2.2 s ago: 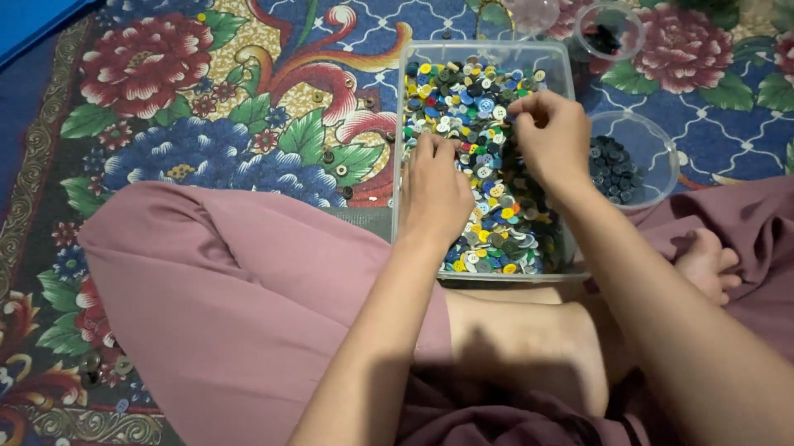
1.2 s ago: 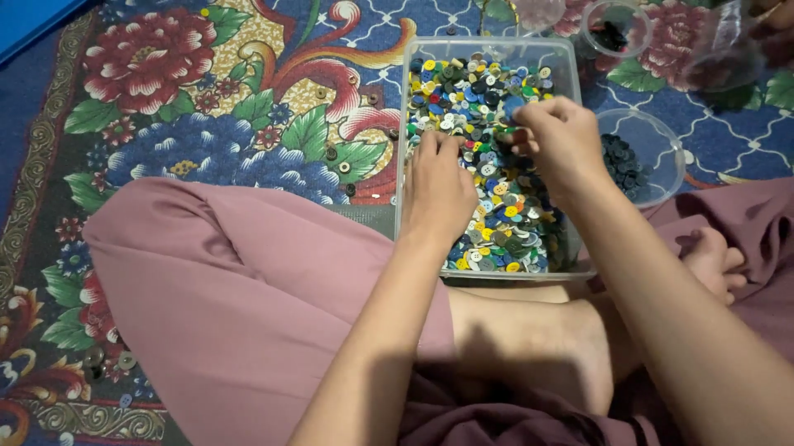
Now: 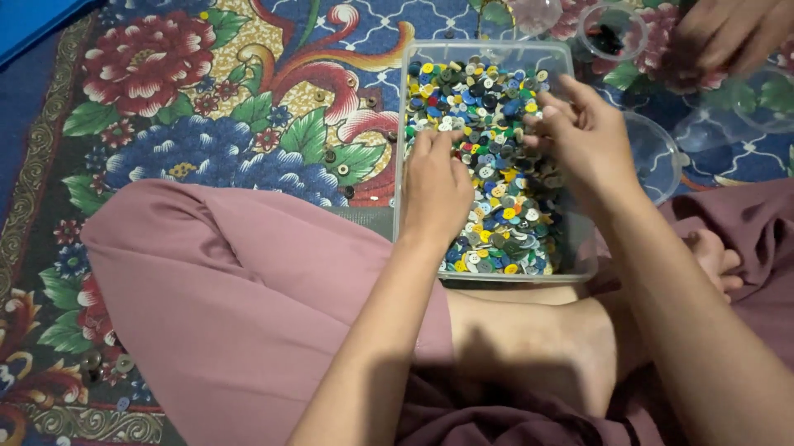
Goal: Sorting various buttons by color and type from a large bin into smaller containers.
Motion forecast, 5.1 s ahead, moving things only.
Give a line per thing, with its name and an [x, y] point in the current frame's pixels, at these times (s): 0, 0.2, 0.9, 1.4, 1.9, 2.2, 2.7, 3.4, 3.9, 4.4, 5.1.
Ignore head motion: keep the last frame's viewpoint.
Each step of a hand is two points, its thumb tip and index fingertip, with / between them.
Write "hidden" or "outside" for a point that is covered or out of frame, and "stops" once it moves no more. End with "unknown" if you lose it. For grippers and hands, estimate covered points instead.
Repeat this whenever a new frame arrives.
clear cup with yellow patterned rim: [495, 19] [495, 19] [495, 19] [495, 19] [495, 19] [495, 19] [495, 19] [495, 19] [693, 54] [614, 104] [618, 113]
left hand: [450, 164]/[459, 137] [450, 165]/[461, 139] [466, 172]/[468, 154] [463, 173]/[467, 155] [462, 170]/[467, 155] [460, 170]/[468, 155] [458, 171]/[467, 155] stops
right hand: [548, 111]/[564, 78] [539, 140]/[528, 120] [503, 176]/[508, 166] [490, 151]/[493, 135] [525, 121]/[518, 128] [533, 118]/[522, 117] [554, 115]/[572, 100] [636, 98]/[646, 79] [649, 78]/[665, 53] [627, 112]/[620, 104] [583, 100]/[576, 79]

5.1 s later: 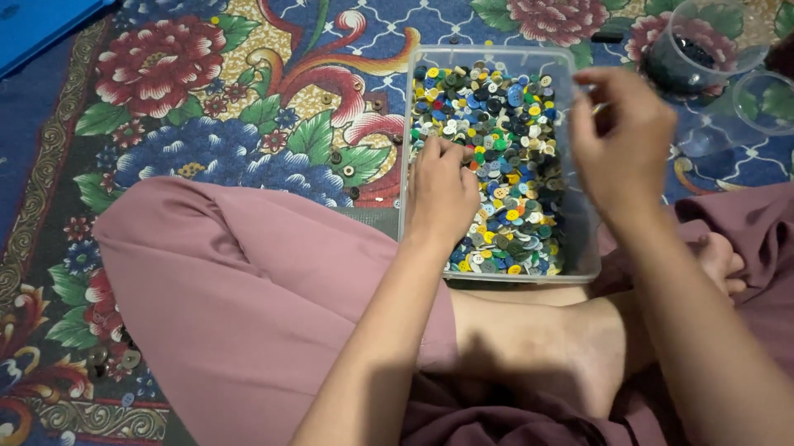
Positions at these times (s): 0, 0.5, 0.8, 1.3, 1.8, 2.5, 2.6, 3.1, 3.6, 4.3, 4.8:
clear bin of multicolored buttons: [498, 162] [498, 162] [498, 162] [498, 162] [498, 162] [498, 162] [498, 162] [498, 162] [488, 166] [318, 117] [287, 106]
clear bin of dark buttons: hidden hidden hidden hidden [526, 14] [526, 14] [526, 14] [526, 14] [526, 14] [526, 14] [449, 51]
left hand: [460, 173]/[467, 161] [461, 174]/[471, 158] [460, 173]/[468, 155] [455, 171]/[463, 144] [449, 170]/[449, 133] [453, 171]/[448, 130] [454, 171]/[450, 131] [454, 169]/[450, 130] [443, 165]/[438, 136] [291, 104]/[288, 106] [372, 126]/[361, 123]
right hand: [585, 100]/[579, 79] [508, 160]/[515, 138] [492, 168]/[487, 157] [528, 157]/[518, 137] [500, 159]/[491, 147] [468, 151]/[469, 146] [476, 144]/[475, 143] [470, 152]/[472, 143] [562, 188]/[582, 174] [400, 175]/[407, 126] [416, 167]/[405, 131]

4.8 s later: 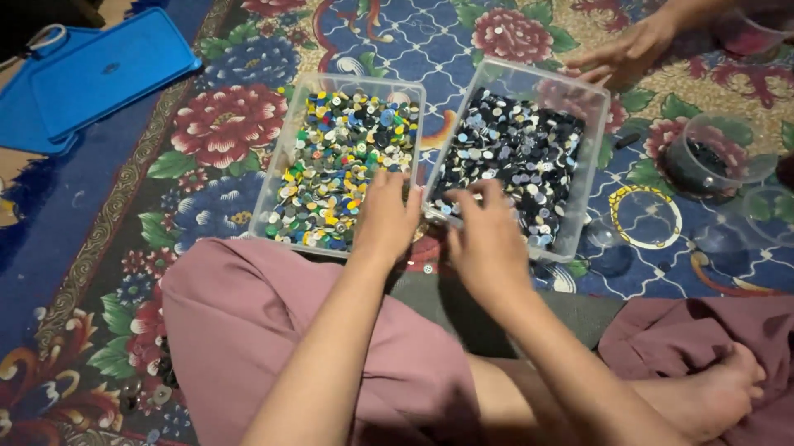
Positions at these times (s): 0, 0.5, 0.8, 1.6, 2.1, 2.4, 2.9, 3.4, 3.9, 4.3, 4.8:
clear bin of multicolored buttons: [344, 165] [344, 165] [361, 166] [367, 165] stops
clear bin of dark buttons: [519, 159] [529, 179] [532, 194] [535, 182] [530, 198] [524, 189] stops
left hand: [418, 190]/[407, 185] [421, 192]/[417, 183] [434, 205]/[431, 186] [440, 210]/[435, 207] [433, 243]/[425, 212] [453, 222]/[434, 189] [505, 240]/[505, 217] [504, 240]/[501, 235] [491, 229]/[465, 196] [478, 209]/[460, 171] [491, 227]/[488, 204]
right hand: [455, 231]/[448, 197] [504, 270]/[477, 256] [503, 286]/[482, 280] [505, 265]/[479, 253] [505, 299]/[484, 290] [543, 262]/[536, 248] [534, 239]/[535, 232] [652, 201]/[652, 204] [530, 241]/[552, 239] [566, 210]/[569, 193] [515, 235]/[514, 220]

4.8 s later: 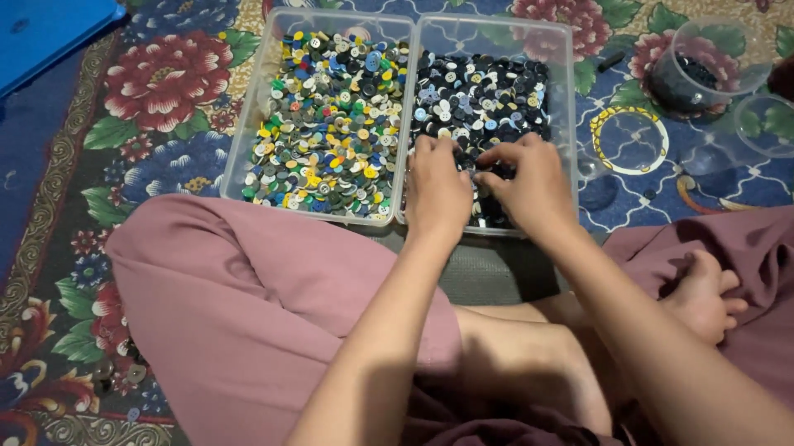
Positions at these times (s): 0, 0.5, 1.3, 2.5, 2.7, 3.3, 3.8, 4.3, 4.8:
small black button: hidden hidden hidden hidden hidden hidden [615, 101] [656, 102] hidden
left hand: [459, 176]/[454, 152] [453, 158]/[453, 157] [472, 156]/[470, 159] [461, 177]/[459, 156] [462, 177]/[459, 159] stops
right hand: [486, 182]/[484, 167] [489, 180]/[490, 179] [633, 136]/[656, 118] [490, 177]/[483, 156] [474, 166]/[469, 148] [493, 144]/[497, 144] [627, 105]/[655, 99] [654, 109]/[669, 95] [480, 167]/[482, 148]

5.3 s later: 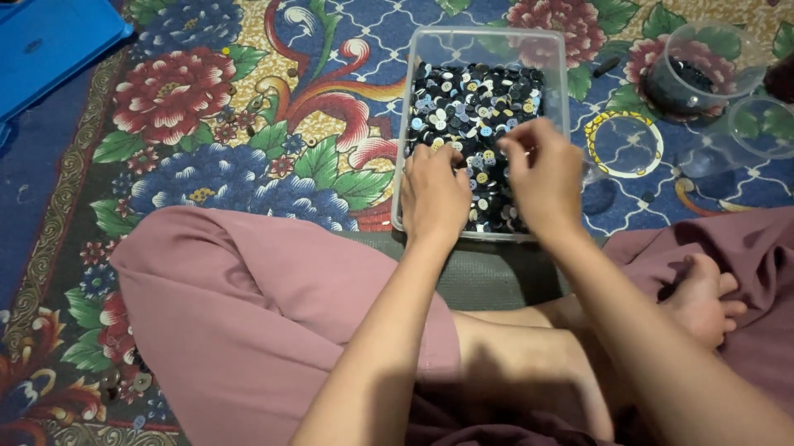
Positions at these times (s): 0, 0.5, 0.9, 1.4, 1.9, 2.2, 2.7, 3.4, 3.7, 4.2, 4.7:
small black button: hidden hidden hidden [524, 126] [627, 130] [631, 133] hidden hidden hidden hidden hidden
left hand: [459, 175]/[458, 165] [454, 176]/[448, 153] [456, 176]/[450, 157] [456, 175]/[454, 162] [458, 173]/[452, 167] [502, 148]/[502, 141] [521, 159]/[521, 158] [453, 182]/[438, 172] [446, 175]/[441, 174] [481, 124]/[471, 128] [566, 111]/[564, 112]
right hand: [502, 144]/[508, 141] [618, 129]/[631, 109] [473, 163]/[470, 148] [516, 133]/[526, 152] [633, 144]/[642, 135] [641, 139]/[648, 126] [637, 122]/[651, 125] [471, 179]/[469, 173] [484, 171]/[489, 167] [535, 132]/[525, 123] [577, 116]/[578, 105]

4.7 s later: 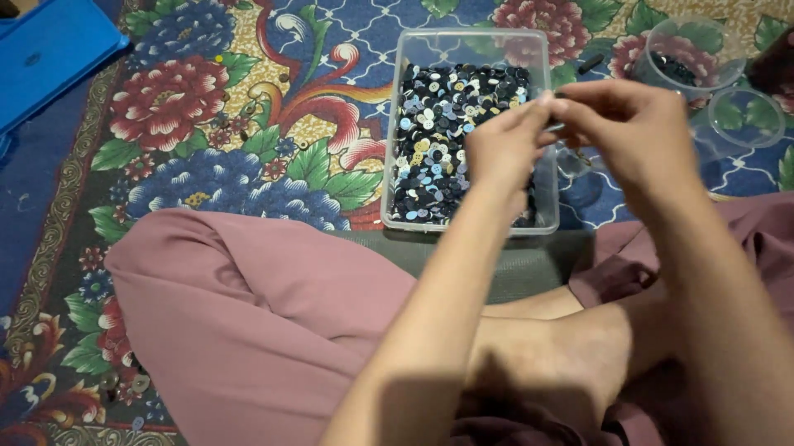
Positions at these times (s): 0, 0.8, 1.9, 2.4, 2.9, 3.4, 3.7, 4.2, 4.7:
small black button: hidden hidden hidden [494, 118] [608, 124] hidden hidden hidden hidden
left hand: [547, 104]/[547, 106] [463, 140]/[462, 130] [454, 145]/[451, 145] [455, 127]/[466, 144] [463, 159]/[460, 187] [495, 156]/[495, 156] [541, 145]/[543, 143] [440, 179]/[436, 166] [442, 184]/[444, 176]
right hand: [558, 108]/[559, 97] [522, 134]/[513, 119] [475, 133]/[470, 128] [502, 122]/[506, 117] [625, 138]/[615, 121] [614, 128]/[633, 107] [569, 128]/[566, 132] [519, 147]/[512, 131] [502, 164]/[497, 154]

